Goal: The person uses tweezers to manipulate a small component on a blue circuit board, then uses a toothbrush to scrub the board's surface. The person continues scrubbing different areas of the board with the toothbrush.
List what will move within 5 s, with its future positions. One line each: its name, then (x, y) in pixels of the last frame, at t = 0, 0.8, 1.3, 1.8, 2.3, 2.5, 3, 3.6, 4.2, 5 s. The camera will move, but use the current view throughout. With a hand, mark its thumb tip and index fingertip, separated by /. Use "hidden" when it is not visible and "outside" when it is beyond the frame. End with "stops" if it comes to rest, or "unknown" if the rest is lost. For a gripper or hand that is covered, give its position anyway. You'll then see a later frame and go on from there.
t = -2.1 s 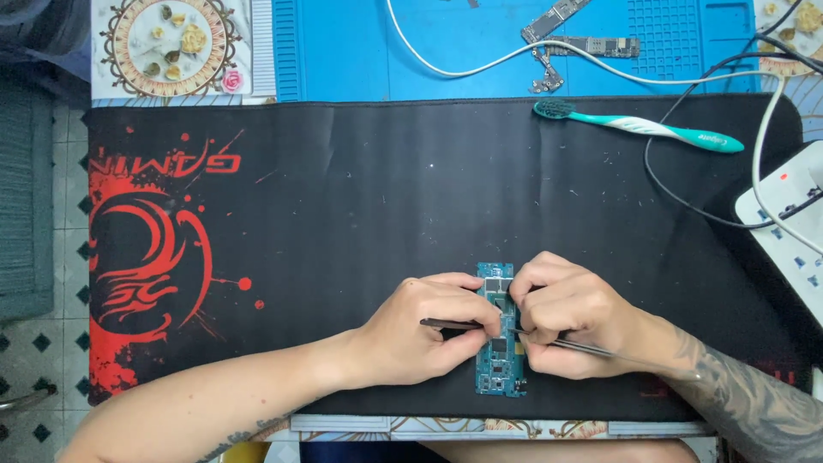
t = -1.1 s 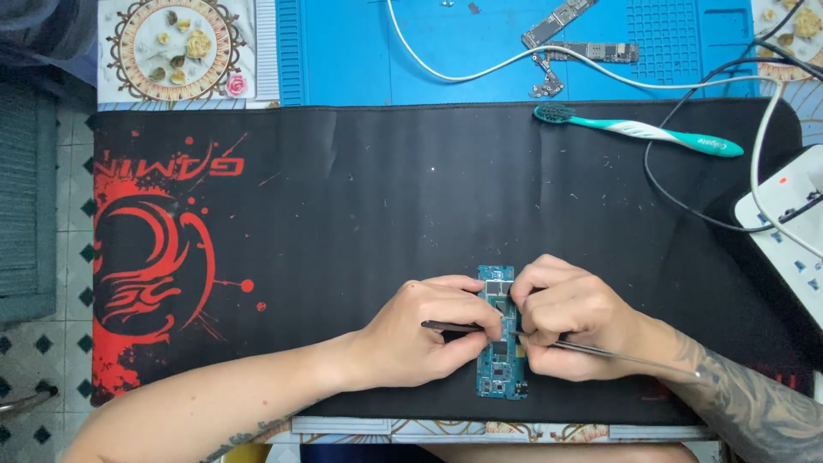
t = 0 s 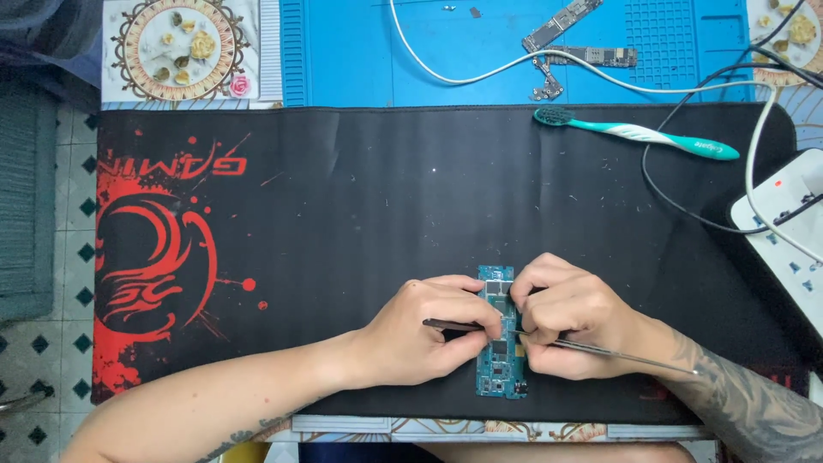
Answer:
silver tweezers: (606, 352) (603, 354) (606, 351) (602, 351) (602, 354) (603, 354) (602, 351) (599, 312) (678, 277) (572, 284)
black tweezers: (457, 325) (457, 324) (457, 325) (456, 324) (456, 325) (457, 324) (457, 324) (456, 324) (461, 323) (451, 304)
left hand: (484, 327)/(496, 337) (482, 326)/(495, 339) (486, 327)/(495, 338) (484, 326)/(494, 340) (483, 327)/(496, 340) (483, 327)/(496, 340) (481, 327)/(494, 340) (483, 329)/(493, 340) (485, 348)/(499, 348) (484, 319)/(500, 326)
right hand: (516, 335)/(554, 347) (515, 336)/(550, 352) (521, 332)/(562, 346) (514, 336)/(551, 350) (515, 334)/(554, 347) (515, 339)/(552, 351) (512, 332)/(554, 346) (523, 297)/(561, 307) (604, 224)/(594, 277) (541, 270)/(546, 231)

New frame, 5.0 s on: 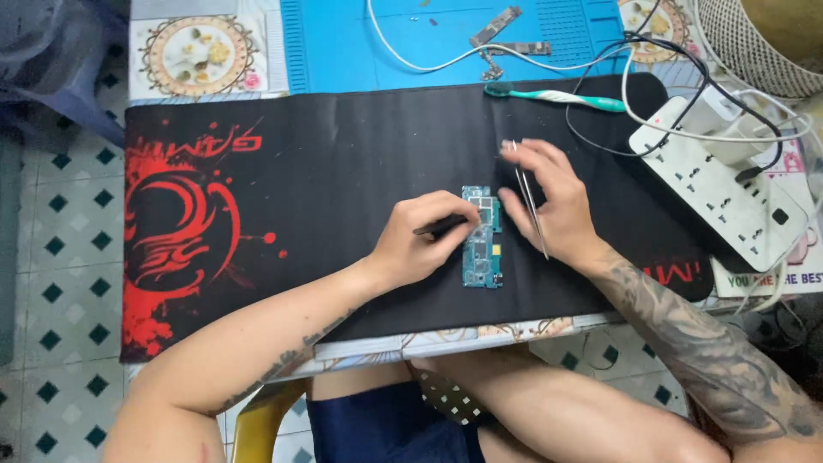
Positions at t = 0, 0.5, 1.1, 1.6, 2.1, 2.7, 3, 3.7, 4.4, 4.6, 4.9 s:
blue circuit board: (481, 237) (481, 238) (487, 242) (485, 233) (487, 234) (487, 234) (488, 234) (510, 241) stops
teal and white toothbrush: (554, 96) (550, 95) (547, 176) (534, 169) (534, 169) (542, 159) (538, 168) (543, 172) (551, 177) (538, 187) (554, 166)
silver tweezers: (530, 202) (441, 135) stops
black tweezers: (442, 225) (416, 190) (418, 167) stops
left hand: (469, 221)/(481, 219) (404, 181)/(442, 163) (497, 281)/(494, 204) (488, 275)/(489, 192) (490, 279)/(490, 195) (489, 279)/(491, 196) (490, 277)/(487, 198) (490, 272)/(480, 210) (487, 255)/(495, 219) stops
right hand: (505, 186)/(503, 152) (539, 103)/(551, 77) (519, 171)/(535, 183) (493, 176)/(528, 183) (495, 174)/(527, 178) (513, 153)/(542, 164) (507, 162)/(538, 172) (513, 162)/(536, 175) (535, 170)/(559, 180) (515, 181)/(536, 191) (533, 163)/(552, 173)

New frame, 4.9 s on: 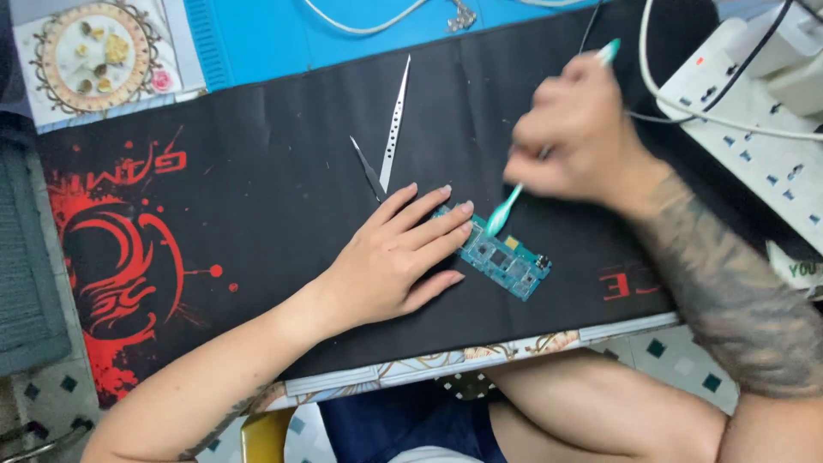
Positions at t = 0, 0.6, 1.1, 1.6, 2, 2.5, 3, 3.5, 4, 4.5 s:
teal and white toothbrush: (550, 141) (548, 145) (533, 154) (551, 147) (550, 151) (554, 143) (542, 162) (550, 153) (572, 136) (560, 143)
right hand: (518, 146)/(543, 160) (515, 143)/(546, 163) (487, 166)/(516, 178) (513, 152)/(540, 165) (524, 152)/(554, 167) (522, 144)/(557, 164) (501, 167)/(527, 182) (511, 154)/(541, 173) (540, 135)/(565, 153) (524, 147)/(547, 159)

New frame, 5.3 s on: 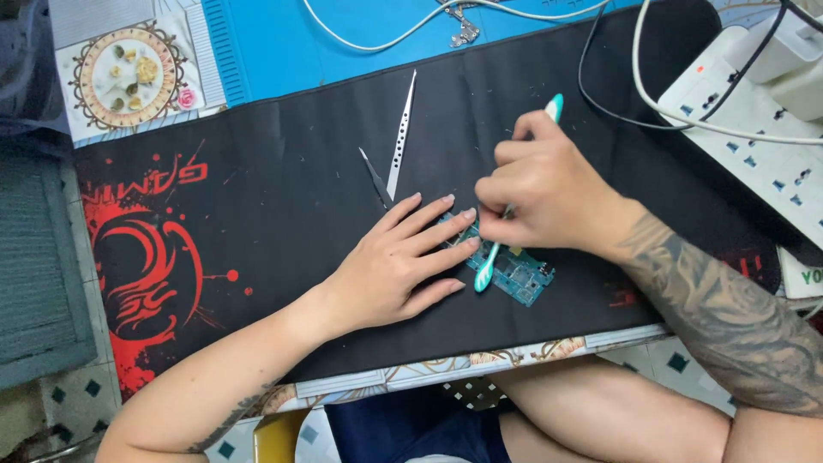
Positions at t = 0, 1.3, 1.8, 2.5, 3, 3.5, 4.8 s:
teal and white toothbrush: (517, 195) (519, 195) (532, 173) (528, 181) (534, 183) (535, 183) (543, 182)
right hand: (483, 194)/(514, 213) (487, 195)/(515, 209) (481, 175)/(522, 183) (505, 166)/(535, 190) (512, 169)/(543, 188) (512, 171)/(544, 190) (517, 169)/(550, 187)

